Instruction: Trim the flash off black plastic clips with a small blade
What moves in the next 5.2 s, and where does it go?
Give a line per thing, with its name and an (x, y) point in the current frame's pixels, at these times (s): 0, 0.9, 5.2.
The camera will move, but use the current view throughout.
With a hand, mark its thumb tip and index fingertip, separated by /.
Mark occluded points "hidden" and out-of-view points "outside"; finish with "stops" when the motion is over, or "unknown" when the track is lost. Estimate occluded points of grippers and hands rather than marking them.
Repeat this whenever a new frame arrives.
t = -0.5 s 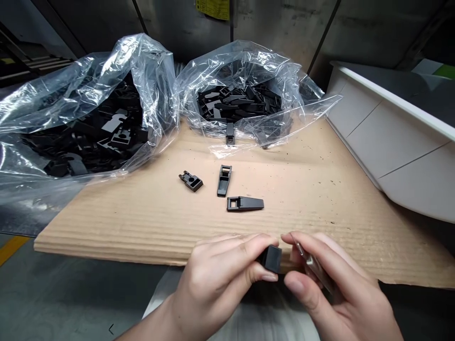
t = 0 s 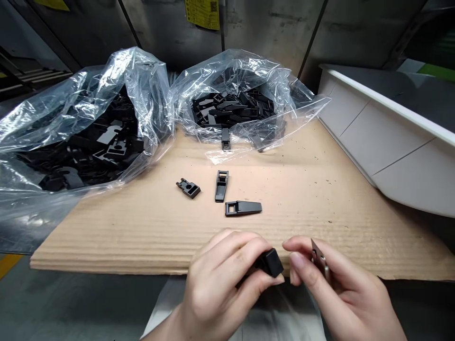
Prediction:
small metal craft knife: (321, 262) (296, 264) (275, 260)
black plastic clip: (271, 262) (270, 259) (254, 253)
left hand: (277, 268)/(275, 253) (269, 261)/(273, 248) (258, 259)/(265, 250)
right hand: (296, 263)/(287, 256) (296, 275)/(284, 257) (276, 272)/(264, 277)

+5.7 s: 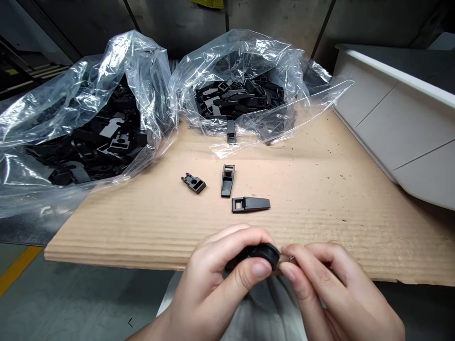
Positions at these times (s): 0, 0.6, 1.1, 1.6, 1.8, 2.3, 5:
small metal craft knife: (290, 259) (294, 266) (295, 262) (298, 275) (301, 278) (307, 303) hidden
black plastic clip: (260, 254) (273, 263) (278, 267) (279, 278) (281, 279) (283, 259) hidden
black forked plastic clip: (193, 183) (193, 183) (193, 183) (193, 183) (193, 183) (193, 183) (269, 235)
left hand: (274, 262)/(282, 262) (268, 264)/(287, 261) (268, 264)/(291, 266) (277, 277)/(298, 274) (275, 276)/(301, 275) (278, 260)/(301, 254) (264, 245)/(273, 228)
right hand: (290, 264)/(283, 252) (303, 264)/(298, 289) (301, 262)/(314, 301) (295, 266)/(316, 315) (294, 263)/(311, 315) (292, 282)/(311, 335) unknown

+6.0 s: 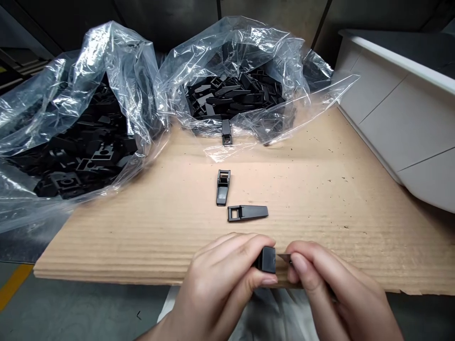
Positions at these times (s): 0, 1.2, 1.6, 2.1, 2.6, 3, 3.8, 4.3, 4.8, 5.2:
small metal craft knife: (288, 259) (330, 276) (296, 269) (313, 250) (319, 253) (317, 252) (343, 340) (312, 264) (303, 258) (297, 254)
black forked plastic clip: (266, 260) (282, 294) outside hidden hidden hidden hidden hidden hidden hidden
black tapered plastic clip: (247, 212) (247, 212) (247, 212) (247, 212) (247, 212) (247, 212) (247, 212) (261, 225) (271, 232) (277, 241)
left hand: (270, 272)/(280, 251) (285, 302)/(293, 272) (265, 257)/(277, 249) outside (218, 332)/outside outside (182, 314)/(197, 316) (261, 234)/(263, 234) (273, 257)/(276, 264) (272, 249)/(286, 240)
right hand: (294, 267)/(281, 268) (299, 272)/(298, 259) (301, 279)/(291, 267) (311, 265)/(300, 253) (314, 267)/(300, 259) (314, 269)/(301, 259) (316, 268)/(303, 263) (309, 281)/(292, 266) unknown

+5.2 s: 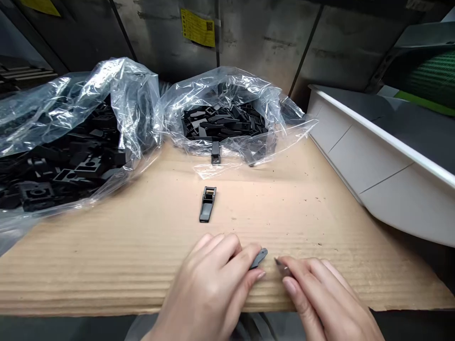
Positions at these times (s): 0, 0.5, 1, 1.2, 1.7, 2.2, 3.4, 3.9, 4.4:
small metal craft knife: (275, 271) (270, 267) (280, 243) (276, 244) (280, 240) (288, 280) hidden hidden hidden
black tapered plastic clip: (257, 260) (256, 263) (256, 263) (255, 264) (251, 265) (256, 270) (267, 276) (266, 280) (258, 269)
left hand: (251, 267)/(265, 258) (250, 269)/(259, 260) (255, 271)/(261, 264) (250, 271)/(259, 264) (245, 270)/(258, 267) (251, 270)/(260, 275) (249, 276)/(262, 279) (247, 276)/(261, 282) (255, 273)/(260, 268)

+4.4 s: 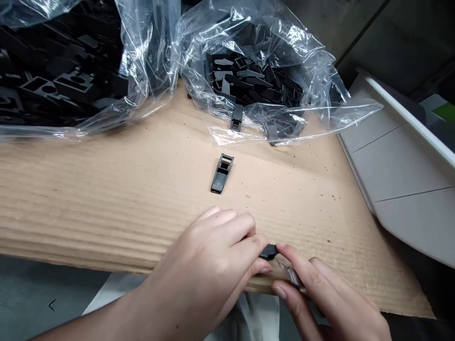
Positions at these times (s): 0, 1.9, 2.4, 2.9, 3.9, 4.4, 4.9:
small metal craft knife: hidden hidden hidden hidden (275, 271) (291, 276) (312, 283)
black tapered plastic clip: (267, 252) (263, 243) (261, 239) (261, 258) (257, 258) (299, 252) (274, 254)
left hand: (267, 256)/(269, 251) (249, 232)/(264, 243) (254, 228)/(263, 241) (244, 251)/(276, 248) (240, 250)/(267, 251) (277, 260)/(287, 215) (269, 250)/(282, 262)

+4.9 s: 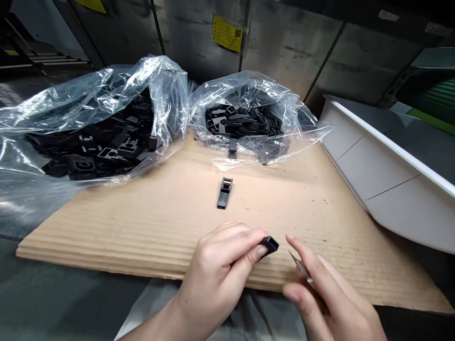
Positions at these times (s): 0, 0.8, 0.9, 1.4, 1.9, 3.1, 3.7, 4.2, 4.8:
small metal craft knife: (301, 268) (294, 263) (289, 266) (295, 247) (292, 252) (286, 254) (287, 251) (303, 265) (302, 247)
black tapered plastic clip: (267, 246) (271, 251) (272, 250) (272, 250) (268, 252) (271, 255) (271, 254) (270, 248) (267, 253)
left hand: (263, 244)/(275, 252) (265, 245)/(279, 254) (263, 244)/(278, 253) (263, 253)/(278, 259) (269, 256)/(289, 255) (266, 256)/(290, 252) (265, 255)/(289, 250) (266, 252)/(286, 247) (262, 254)/(284, 253)
right hand: (289, 293)/(287, 242) (294, 275)/(291, 255) (291, 279)/(288, 260) (300, 264)/(291, 250) (292, 262)/(280, 265) (289, 264)/(284, 288) (289, 261)/(280, 274) (296, 278)/(285, 277) (303, 271)/(289, 243)

